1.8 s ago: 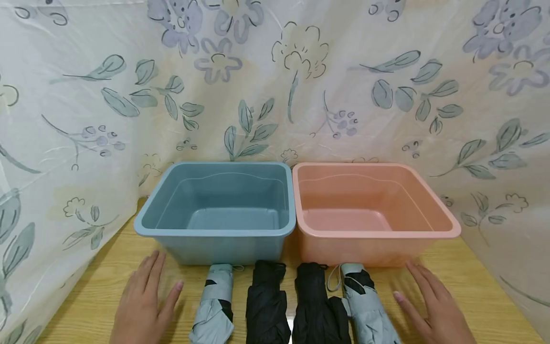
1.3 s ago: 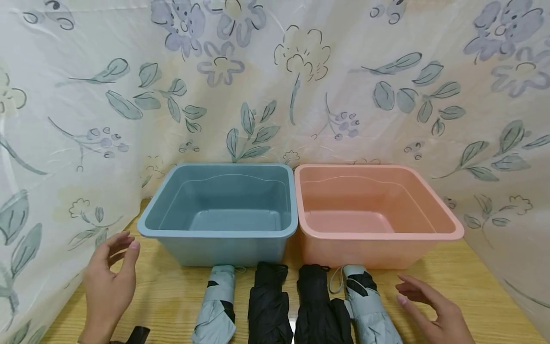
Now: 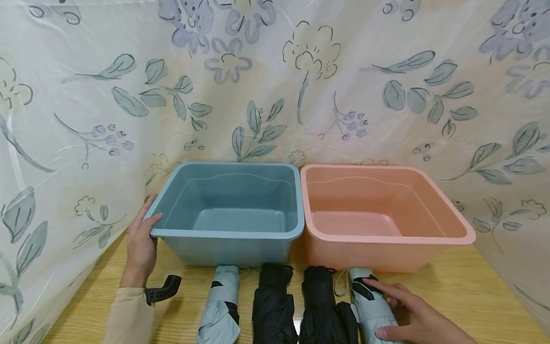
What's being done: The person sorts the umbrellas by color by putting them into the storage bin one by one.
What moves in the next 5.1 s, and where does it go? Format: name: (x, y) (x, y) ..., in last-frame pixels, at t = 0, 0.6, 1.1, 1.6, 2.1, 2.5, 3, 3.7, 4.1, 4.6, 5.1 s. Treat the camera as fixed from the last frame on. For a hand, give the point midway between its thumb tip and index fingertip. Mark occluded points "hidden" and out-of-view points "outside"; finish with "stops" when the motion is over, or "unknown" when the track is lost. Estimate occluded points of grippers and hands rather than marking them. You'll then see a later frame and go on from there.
light blue folded umbrella: (374, 313) (374, 313) (372, 312) (374, 308) (382, 305) (379, 300) (323, 264) (224, 188) (205, 194) (190, 200) (188, 209)
right hand: (377, 302) (374, 304) (371, 303) (372, 300) (381, 297) (378, 295) (321, 251) (215, 176) (197, 183) (184, 189) (183, 196)

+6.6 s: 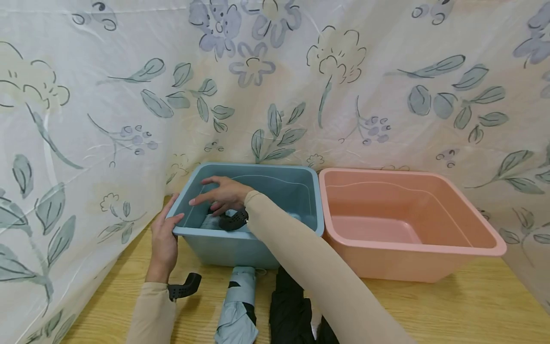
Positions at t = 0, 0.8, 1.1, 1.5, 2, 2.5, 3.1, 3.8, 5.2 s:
black folded umbrella: (326, 333) (326, 333) (326, 333) (326, 333) (326, 333) (352, 314) (348, 312) (345, 310) (386, 264)
right hand: (196, 192) (259, 208) (303, 257) (348, 279) (350, 293) (336, 302) (333, 306) (332, 305) (369, 243)

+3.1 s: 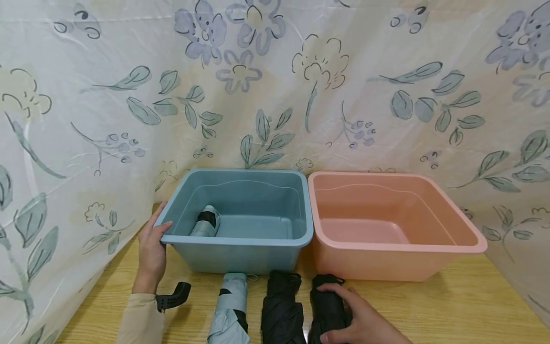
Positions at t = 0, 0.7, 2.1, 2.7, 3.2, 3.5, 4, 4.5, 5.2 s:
black folded umbrella: (330, 314) (329, 311) (361, 268) (347, 194) (338, 210) (338, 215) (336, 221) (332, 228) (332, 228)
right hand: (322, 308) (322, 308) (355, 245) (336, 180) (323, 199) (322, 208) (321, 213) (321, 211) (322, 204)

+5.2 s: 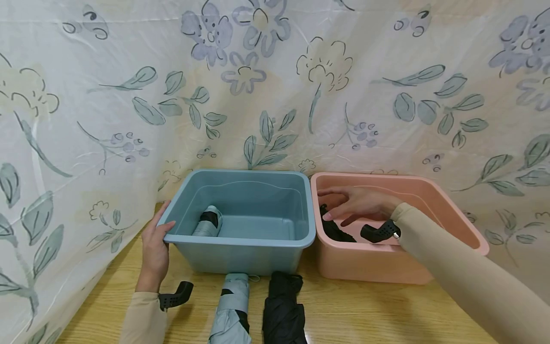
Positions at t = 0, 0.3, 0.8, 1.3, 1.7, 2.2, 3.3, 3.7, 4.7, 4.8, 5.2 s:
right hand: (323, 205) (328, 210) (349, 230) (339, 274) (311, 295) (285, 297) (274, 295) (272, 302) (278, 302) stops

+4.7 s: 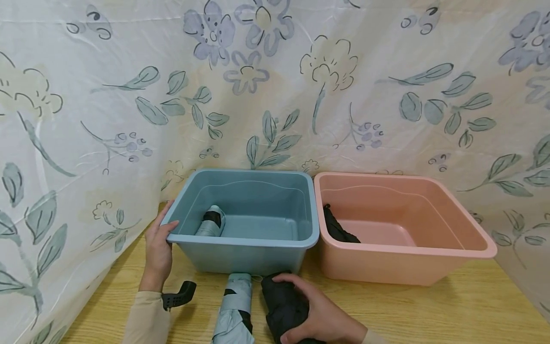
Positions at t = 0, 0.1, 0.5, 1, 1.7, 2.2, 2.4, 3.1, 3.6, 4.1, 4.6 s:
black folded umbrella: (287, 312) (288, 311) (290, 310) (295, 308) (323, 299) (336, 290) (344, 279) (376, 217) (372, 208) (369, 214) (365, 219)
right hand: (281, 304) (282, 304) (284, 302) (286, 300) (313, 275) (327, 264) (334, 254) (365, 196) (357, 190) (354, 196) (350, 202)

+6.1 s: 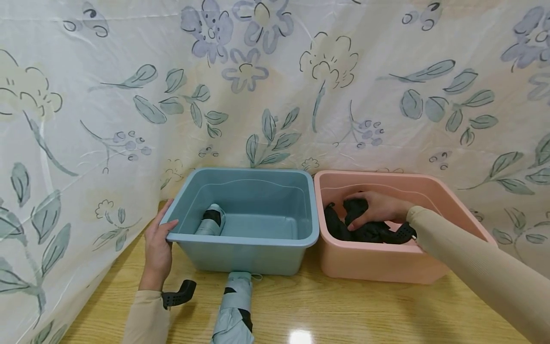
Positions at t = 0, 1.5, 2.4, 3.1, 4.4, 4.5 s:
right hand: (348, 213) (354, 220) (355, 205) (337, 234) (244, 289) (239, 289)

